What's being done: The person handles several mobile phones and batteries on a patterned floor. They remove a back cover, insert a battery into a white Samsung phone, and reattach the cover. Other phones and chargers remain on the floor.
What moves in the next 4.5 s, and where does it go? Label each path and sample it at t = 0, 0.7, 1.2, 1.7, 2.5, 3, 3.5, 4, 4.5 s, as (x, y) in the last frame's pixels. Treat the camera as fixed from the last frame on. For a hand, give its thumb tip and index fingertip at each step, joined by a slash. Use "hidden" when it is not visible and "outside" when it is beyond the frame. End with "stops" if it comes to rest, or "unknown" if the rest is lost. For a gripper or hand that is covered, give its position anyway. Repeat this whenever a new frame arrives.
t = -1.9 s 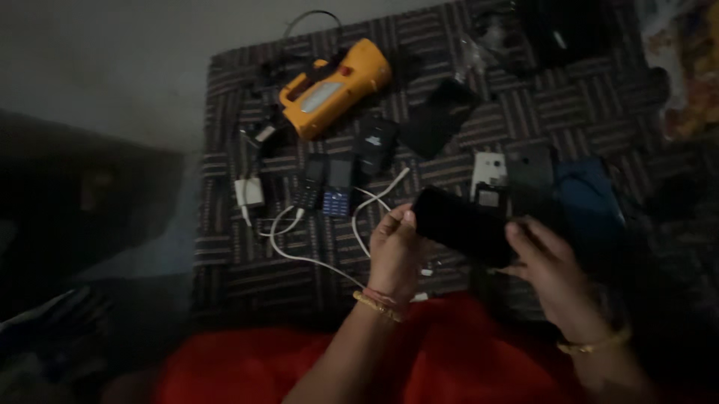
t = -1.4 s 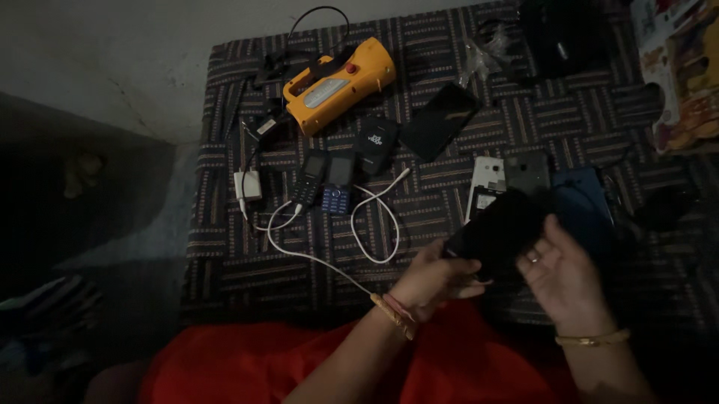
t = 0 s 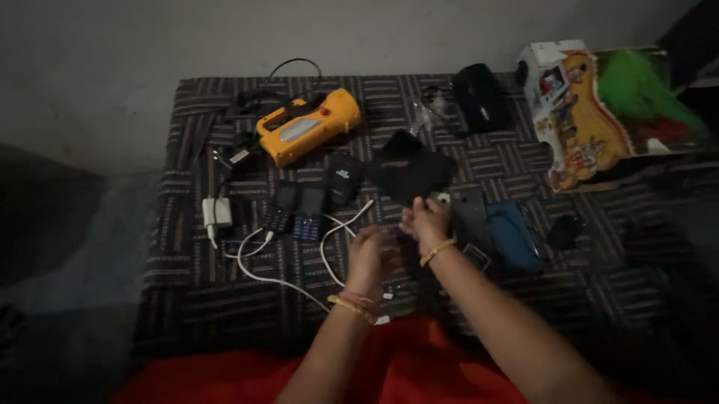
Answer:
black smartphone: (425, 180) (424, 161) (430, 146) stops
white Samsung phone: (444, 204) (444, 204) (444, 204) (444, 204) (434, 223) (411, 223) (462, 216) (460, 217) (414, 224)
left hand: (383, 232)/(381, 225) (378, 228)/(382, 225) (367, 226)/(375, 233) (383, 229)/(387, 229) (384, 239)/(387, 233) (411, 229)/(417, 237) (430, 249)/(448, 216) (439, 239)/(429, 204) (422, 220)/(424, 231)
right hand: (416, 198)/(421, 196) (436, 186)/(441, 171) (517, 241)/(507, 226) (438, 267)/(442, 234) (434, 264)/(433, 246) (421, 269)/(419, 261) (448, 244)/(451, 213) (457, 232)/(449, 229) (426, 260)/(416, 242)

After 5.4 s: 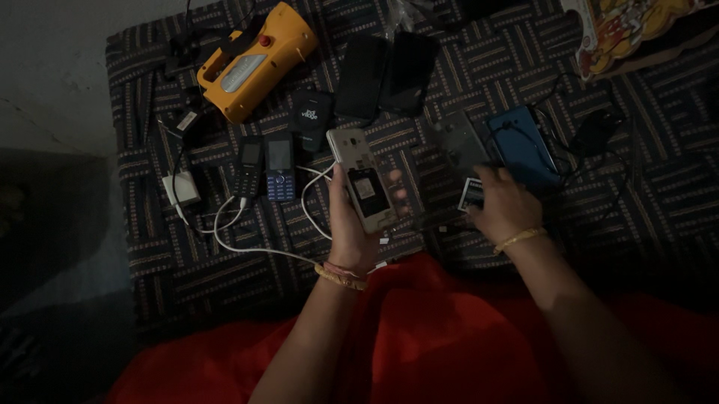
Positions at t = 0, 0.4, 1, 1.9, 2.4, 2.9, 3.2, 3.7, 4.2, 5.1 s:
white Samsung phone: (362, 180) (367, 179) (379, 184) (389, 186) (389, 187) (393, 186) (402, 190) (406, 192) (409, 195) (418, 198)
Samsung phone battery: (473, 195) (460, 190) (496, 173) (455, 179) (451, 178) (447, 179) (432, 197) (421, 207) (452, 205) (472, 196)
left hand: (333, 168)/(381, 161) (338, 169)/(381, 156) (345, 170)/(400, 165) (355, 171)/(411, 174) (354, 173)/(412, 171) (357, 171)/(415, 177) (369, 173)/(420, 178) (371, 177)/(426, 184) (364, 181)/(423, 182) (387, 186)/(429, 190)
right hand: (470, 211)/(480, 171) (455, 195)/(463, 188) (489, 180)/(494, 163) (467, 185)/(459, 148) (459, 185)/(466, 159) (462, 181)/(466, 163) (455, 190)/(449, 176) (449, 203)/(444, 194) (471, 200)/(471, 195) (481, 178)/(466, 162)

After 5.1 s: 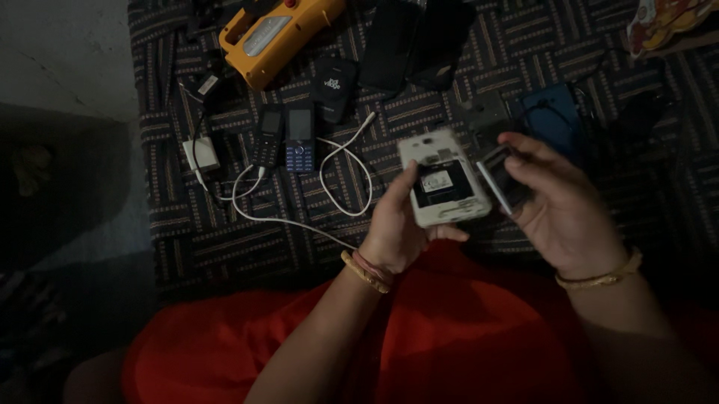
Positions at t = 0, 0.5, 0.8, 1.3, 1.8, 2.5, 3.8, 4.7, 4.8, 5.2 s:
white Samsung phone: (443, 178) (429, 165) (415, 167) (407, 165) (410, 168) (418, 170) (425, 176) (446, 159) stops
Samsung phone battery: (504, 180) (446, 205) (427, 205) (418, 198) (422, 200) (426, 196) (432, 196) (448, 176) (444, 175) (441, 178)
left hand: (410, 165)/(455, 171) (396, 158)/(457, 175) (377, 165)/(427, 154) (364, 157)/(429, 144) (372, 168)/(433, 155) (381, 170)/(441, 159) (381, 165)/(444, 152) (433, 183)/(434, 161) (429, 180)/(430, 156) (425, 183)/(426, 159)
right hand: (516, 160)/(500, 142) (449, 203)/(453, 184) (426, 244)/(429, 184) (420, 246)/(422, 206) (413, 246)/(420, 213) (416, 241)/(424, 214) (434, 223)/(428, 207) (454, 197)/(449, 178) stops

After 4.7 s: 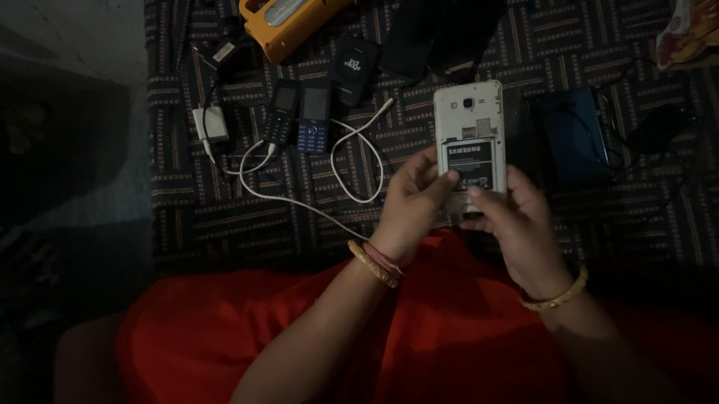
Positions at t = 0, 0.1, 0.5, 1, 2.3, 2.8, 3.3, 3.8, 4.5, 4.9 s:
white Samsung phone: (470, 149) (468, 147) (464, 148) (463, 146) (473, 161) (477, 160) (477, 163) (469, 171) stops
Samsung phone battery: (470, 167) (466, 166) (462, 169) (462, 168) (464, 187) (466, 185) (467, 185) (468, 192) stops
right hand: (475, 190)/(470, 170) (476, 189)/(469, 170) (476, 189)/(465, 170) (476, 189)/(466, 170) (472, 189)/(462, 177) (474, 187)/(466, 174) (481, 182)/(467, 171) (486, 179)/(467, 178) stops

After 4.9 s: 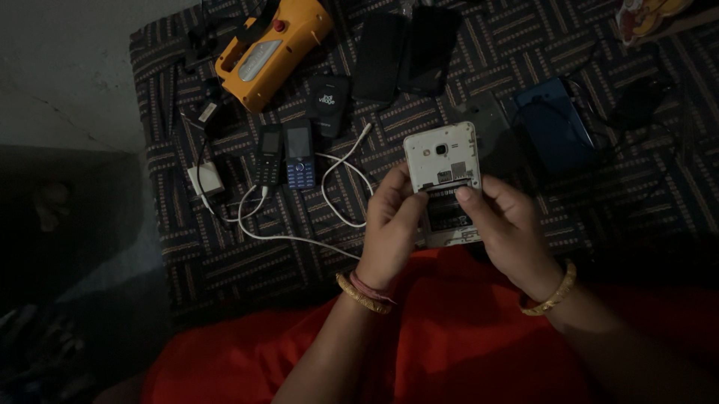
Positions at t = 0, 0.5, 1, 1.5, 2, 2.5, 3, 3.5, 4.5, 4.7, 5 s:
white Samsung phone: (446, 184) (447, 183) (445, 182) (441, 187) (346, 170) (357, 157) (377, 153) (352, 151) (449, 190) (447, 186) (436, 188)
Samsung phone battery: (448, 208) (448, 206) (447, 205) (446, 206) (352, 178) (363, 169) (382, 167) (358, 166) (448, 213) (446, 211) (435, 205)
tiny SIM card: hidden hidden hidden hidden (466, 213) (466, 213) hidden hidden (436, 186) (434, 184) hidden
left hand: (421, 195)/(431, 163) (422, 193)/(429, 161) (427, 189)/(434, 160) (429, 186)/(433, 169) (323, 158)/(343, 151) (362, 177)/(353, 134) (379, 179)/(367, 131) (296, 154)/(356, 118) (418, 179)/(458, 184) (418, 177)/(452, 171) (406, 171)/(449, 173)
right hand: (464, 192)/(447, 190) (467, 193)/(449, 189) (466, 187)/(448, 186) (468, 181)/(443, 182) (499, 151)/(479, 159) (472, 175)/(486, 153) (453, 204)/(456, 188) (467, 220)/(467, 207) (445, 197)/(444, 183) (440, 193)/(441, 179) (464, 169)/(464, 160)

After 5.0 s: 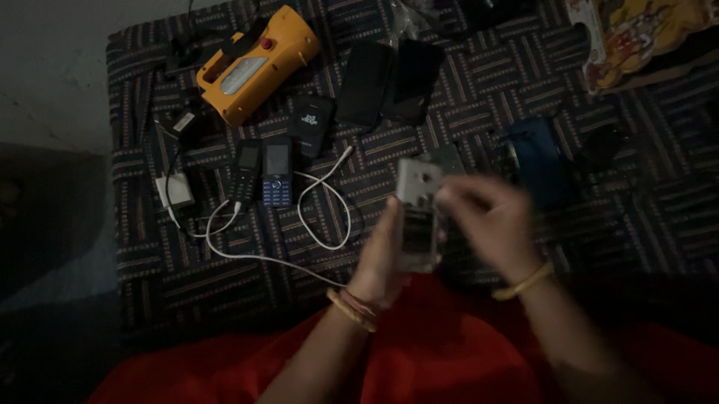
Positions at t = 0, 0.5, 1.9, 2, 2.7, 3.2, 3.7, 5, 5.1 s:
white Samsung phone: (418, 214) (317, 181) (376, 194) (372, 194) (370, 192) (369, 193) (369, 192) (393, 196) (395, 197)
Samsung phone battery: (417, 231) (324, 195) (379, 214) (376, 213) (375, 211) (375, 212) (374, 211) (395, 216) (398, 216)
gray phone back cover: (447, 164) (447, 164) (428, 167) (425, 169) (425, 180) (412, 186) (420, 187) hidden hidden
left hand: (390, 197)/(431, 201) (282, 174)/(319, 152) (339, 188)/(380, 177) (336, 187)/(374, 174) (331, 184)/(371, 174) (333, 185)/(373, 174) (331, 185)/(373, 173) (361, 195)/(394, 167) (366, 199)/(394, 166)
right hand: (445, 197)/(446, 189) (479, 198)/(504, 163) (456, 206)/(453, 201) (453, 207)/(452, 201) (452, 217)/(452, 209) (444, 225)/(446, 217) (448, 224)/(450, 217) (397, 258)/(413, 216) (399, 259)/(410, 211)

